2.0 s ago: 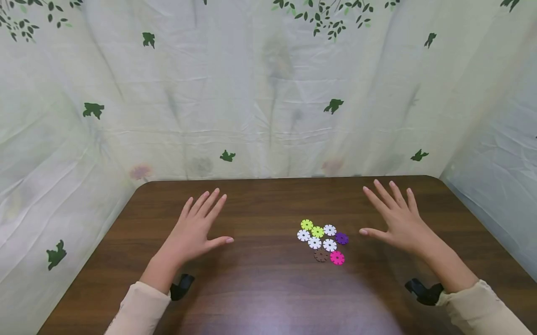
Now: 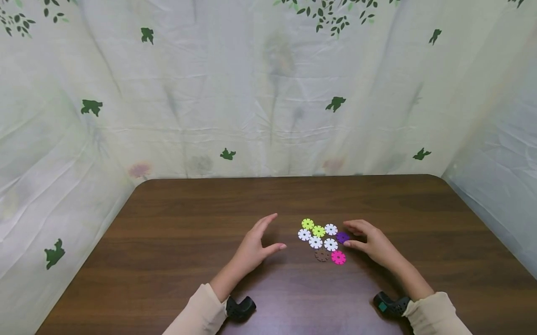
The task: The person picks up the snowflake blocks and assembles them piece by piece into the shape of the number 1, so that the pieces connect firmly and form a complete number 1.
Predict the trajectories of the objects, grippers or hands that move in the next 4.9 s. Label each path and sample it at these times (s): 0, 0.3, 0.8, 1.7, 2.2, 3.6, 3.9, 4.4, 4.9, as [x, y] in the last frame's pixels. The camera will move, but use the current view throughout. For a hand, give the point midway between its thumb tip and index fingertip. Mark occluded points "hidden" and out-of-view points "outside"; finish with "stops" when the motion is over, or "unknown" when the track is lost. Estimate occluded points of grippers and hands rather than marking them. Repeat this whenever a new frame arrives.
white snowflake block: [304, 234] [304, 234] [304, 234] [304, 234] [304, 233] [302, 212] [302, 214] stops
purple snowflake block: [342, 237] [342, 237] [342, 237] [342, 237] [344, 236] [321, 206] [317, 208] [314, 212] [313, 213]
left hand: [274, 229] [278, 232] [286, 234] [299, 233] [298, 234] [296, 214] [296, 214] [297, 218] [297, 219]
right hand: [335, 233] [334, 235] [334, 237] [334, 237] [336, 235] [317, 207] [313, 209] [310, 214] [308, 214]

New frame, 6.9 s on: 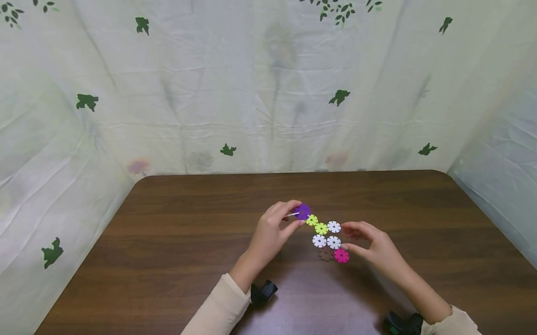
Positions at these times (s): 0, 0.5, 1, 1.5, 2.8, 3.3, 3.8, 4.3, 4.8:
pink snowflake block: [341, 255] [341, 255] [343, 255] [342, 251] [319, 212] [316, 213] [317, 214] [314, 215] [312, 218]
right hand: [334, 237] [333, 249] [333, 255] [333, 248] [313, 213] [311, 214] [311, 217] [309, 218] [306, 220]

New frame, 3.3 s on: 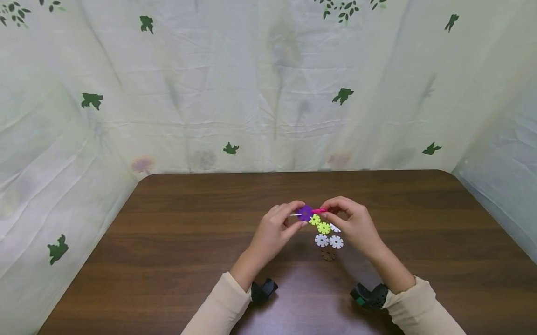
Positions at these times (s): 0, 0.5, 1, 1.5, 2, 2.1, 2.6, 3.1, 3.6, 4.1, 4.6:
white snowflake block: [295, 215] [298, 215] [297, 215] [294, 218] [290, 227] [290, 227] [287, 226] stops
purple snowflake block: [305, 213] [305, 214] [305, 215] [302, 220] [297, 224] [297, 224] [293, 221] stops
pink snowflake block: [319, 211] [319, 213] [316, 214] [314, 217] [311, 222] [311, 222] [307, 219] stops
left hand: [297, 214] [299, 215] [300, 216] [301, 219] [303, 223] [303, 224] [300, 221] stops
right hand: [314, 213] [314, 216] [312, 217] [308, 218] [306, 221] [306, 221] [318, 214] [329, 226] [329, 236] [328, 242] [329, 234]

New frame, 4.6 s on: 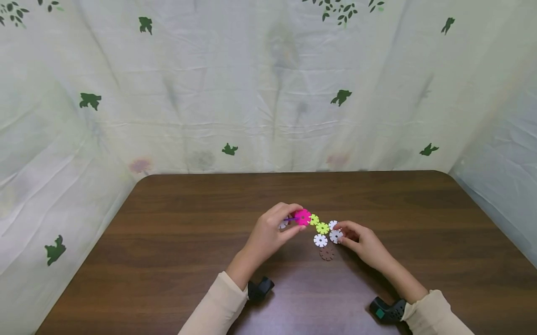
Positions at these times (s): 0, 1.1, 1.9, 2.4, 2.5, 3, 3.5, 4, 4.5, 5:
pink snowflake block: [303, 217] [302, 217] [304, 218] [303, 219] [302, 218] [303, 222] [295, 226] [293, 224] stops
white snowflake block: [336, 236] [321, 215] [317, 217] [317, 216] [316, 216] [314, 218] [308, 222] [305, 219] stops
right hand: [328, 234] [316, 217] [313, 219] [311, 218] [311, 218] [311, 217] [304, 220] [312, 215] [324, 211] [327, 219]

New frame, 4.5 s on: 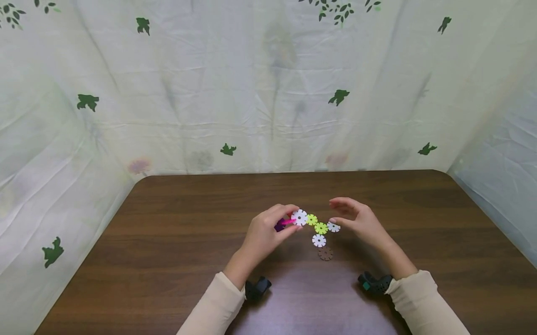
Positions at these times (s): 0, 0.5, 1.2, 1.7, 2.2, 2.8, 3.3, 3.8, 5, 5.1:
white snowflake block: [300, 218] [299, 217] [300, 217] [300, 218] [301, 218] [303, 221] [305, 222] [305, 224] [295, 229] [296, 229]
white snowflake block: [334, 226] [334, 226] [335, 225] [337, 218] [329, 213] [321, 217] [317, 220] [315, 219] [307, 226] [307, 226]
left hand: [292, 219] [291, 219] [292, 219] [292, 220] [293, 220] [296, 223] [298, 225] stops
right hand: [322, 211] [325, 219] [326, 224] [328, 216] [324, 211] [316, 218] [314, 221] [312, 221] [303, 223] [302, 224]

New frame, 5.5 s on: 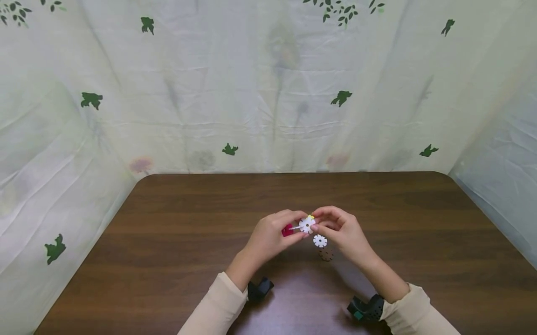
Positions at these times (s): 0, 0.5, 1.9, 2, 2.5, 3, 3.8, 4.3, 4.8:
pink snowflake block: [287, 230] [283, 226] [278, 223] [278, 223] [278, 223] [279, 224] stops
white snowflake block: [294, 228] [290, 222] stops
white snowflake block: [307, 225] [303, 220] [298, 215] [298, 215] [298, 216] [298, 217] stops
brown snowflake block: [326, 254] [326, 254] [325, 255] [325, 254] [328, 243] [324, 216] [315, 213] [313, 217] [311, 217]
left hand: [300, 227] [295, 221] [290, 217] [290, 217] [290, 218] [290, 218] [291, 219] stops
right hand: [305, 223] [318, 223] [317, 253] [317, 252] [321, 240] [320, 217] [309, 215] stops

